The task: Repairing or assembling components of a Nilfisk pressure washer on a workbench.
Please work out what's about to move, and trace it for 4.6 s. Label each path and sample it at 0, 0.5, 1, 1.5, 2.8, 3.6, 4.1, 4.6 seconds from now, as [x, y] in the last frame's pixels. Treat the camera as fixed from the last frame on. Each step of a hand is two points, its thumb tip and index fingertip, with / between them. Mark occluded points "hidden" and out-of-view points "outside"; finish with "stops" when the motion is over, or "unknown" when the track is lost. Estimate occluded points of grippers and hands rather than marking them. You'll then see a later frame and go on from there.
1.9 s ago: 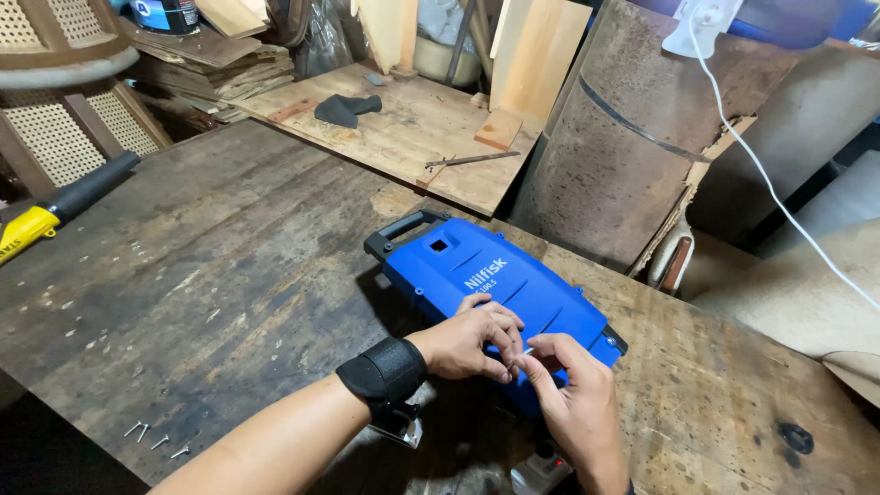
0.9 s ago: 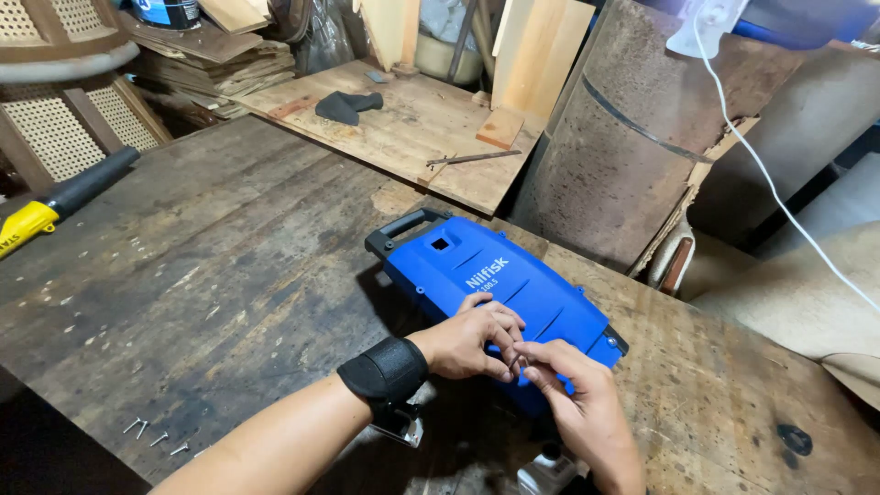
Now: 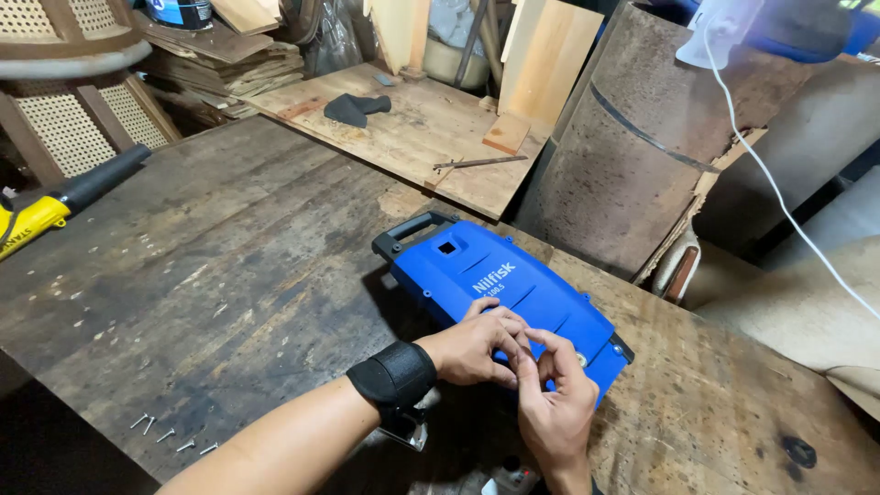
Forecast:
right hand: [524, 353]/[530, 337] [531, 364]/[522, 344] [539, 361]/[531, 339] [528, 355]/[543, 372] [522, 354]/[547, 380] [519, 363]/[564, 389] [520, 354]/[544, 389] [516, 360]/[566, 394]

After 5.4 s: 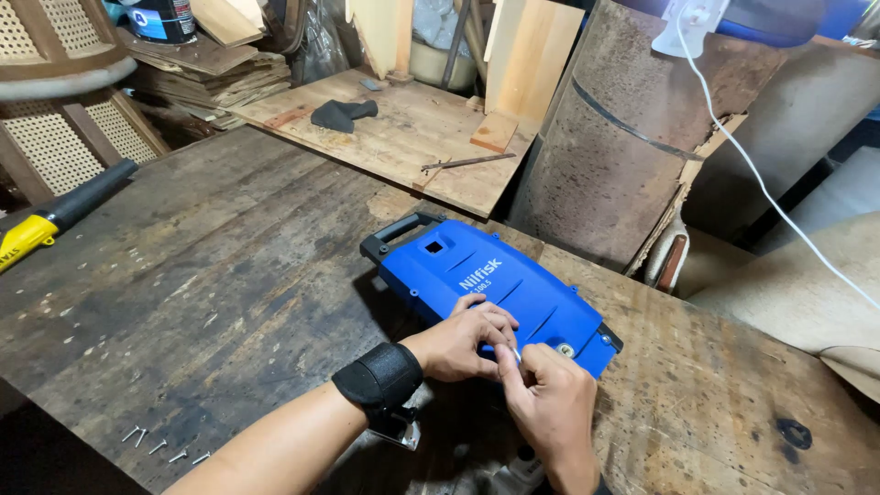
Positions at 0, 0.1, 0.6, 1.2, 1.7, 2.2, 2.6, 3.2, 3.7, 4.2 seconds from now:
small metal hex key: [517, 356] [517, 356] [524, 360] [534, 364] [549, 378] [565, 380] [562, 374] [545, 382] [544, 387] [544, 389]
left hand: [505, 382]/[504, 366] [506, 380]/[502, 366] [503, 383]/[507, 365] [500, 395]/[504, 376] [398, 359]/[405, 335] [368, 300]/[404, 238] [388, 300]/[399, 257] [325, 352]/[333, 317] [200, 460]/[208, 429] [205, 439]/[206, 430]
right hand: [501, 349]/[529, 379] [496, 352]/[534, 380] [508, 346]/[526, 378] [554, 337]/[565, 364] [570, 347]/[576, 369] [586, 355]/[593, 374] [577, 351]/[583, 367] [556, 356]/[562, 357] [557, 357]/[566, 368] [554, 362]/[562, 368]

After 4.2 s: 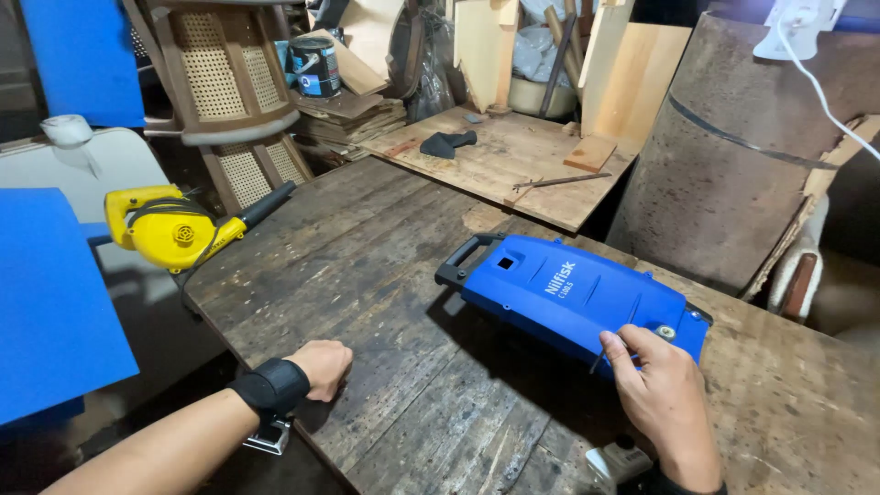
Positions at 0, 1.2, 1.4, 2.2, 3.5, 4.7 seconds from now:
small metal hex key: [598, 360] [593, 352] [592, 348] [565, 315] [514, 273] [508, 275]
left hand: [325, 384]/[327, 378] [500, 303]/[507, 297] [496, 299]/[504, 291] [495, 297]/[503, 291] [489, 288]/[503, 274] [487, 287]/[489, 281]
right hand: [607, 334]/[618, 344] [602, 328]/[614, 342] [599, 327]/[613, 343] [581, 301]/[583, 305] [513, 272]/[518, 269] [504, 273]/[509, 270]

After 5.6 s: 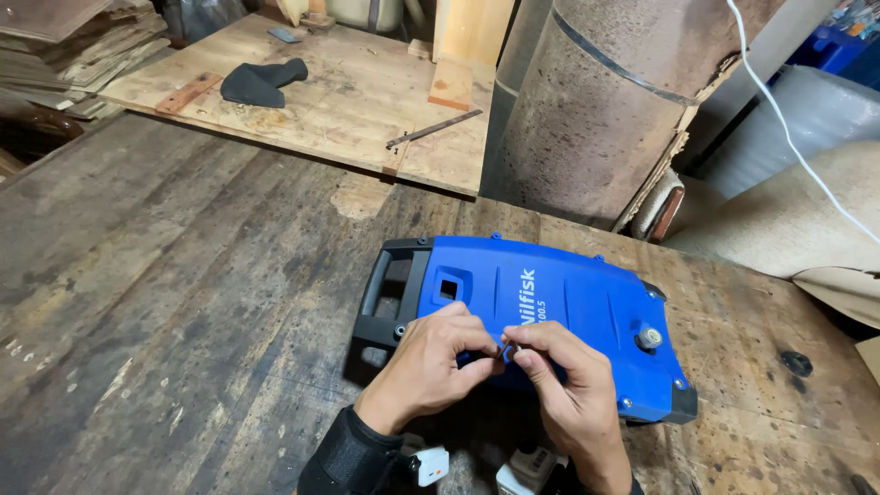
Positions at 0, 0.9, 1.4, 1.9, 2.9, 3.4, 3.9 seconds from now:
right hand: [518, 352]/[513, 336] [517, 347]/[529, 343] [530, 357]/[516, 342] [509, 342]/[517, 361] [507, 349]/[527, 375] [510, 370]/[510, 346] [508, 340]/[522, 371]

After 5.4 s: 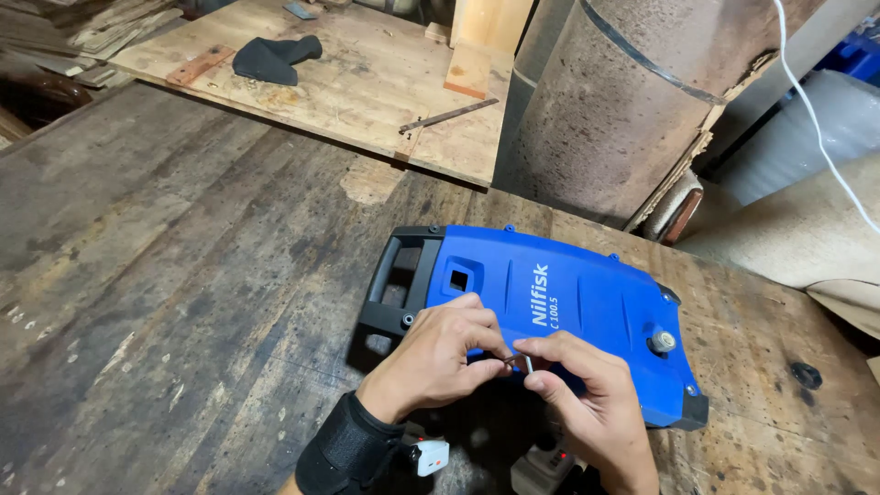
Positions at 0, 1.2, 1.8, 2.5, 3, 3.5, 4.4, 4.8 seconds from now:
small metal hex key: [524, 360] [526, 353] [520, 352] [506, 352] [515, 349] [513, 351] [520, 349] [523, 348]
right hand: [529, 375]/[525, 348] [547, 354]/[531, 327] [547, 359]/[544, 333] [523, 372]/[526, 339] [545, 368]/[538, 337] [525, 354]/[539, 323] [538, 354]/[544, 324] [534, 346]/[565, 343]

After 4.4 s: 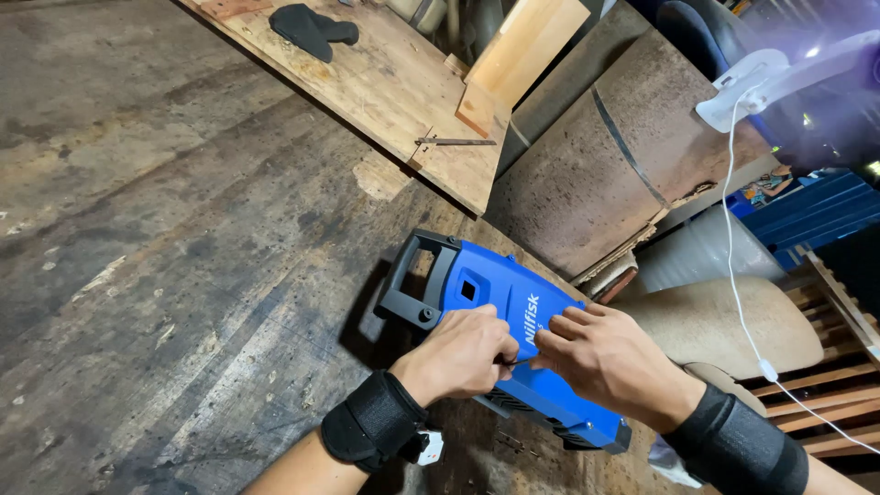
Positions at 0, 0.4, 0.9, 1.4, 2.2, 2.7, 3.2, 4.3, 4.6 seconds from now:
left hand: [503, 372]/[503, 367] [506, 374]/[505, 368] [501, 369]/[502, 367] [528, 335]/[527, 325] [510, 351]/[527, 343] [513, 353]/[533, 333] [512, 358]/[534, 333] [515, 351]/[534, 343] [514, 355]/[535, 347]
right hand: [538, 369]/[547, 347] [533, 362]/[554, 366] [544, 384]/[542, 361] [546, 376]/[548, 356] [550, 372]/[532, 347] [525, 368]/[527, 361] [541, 372]/[531, 347] [554, 379]/[530, 348] [555, 374]/[530, 344]

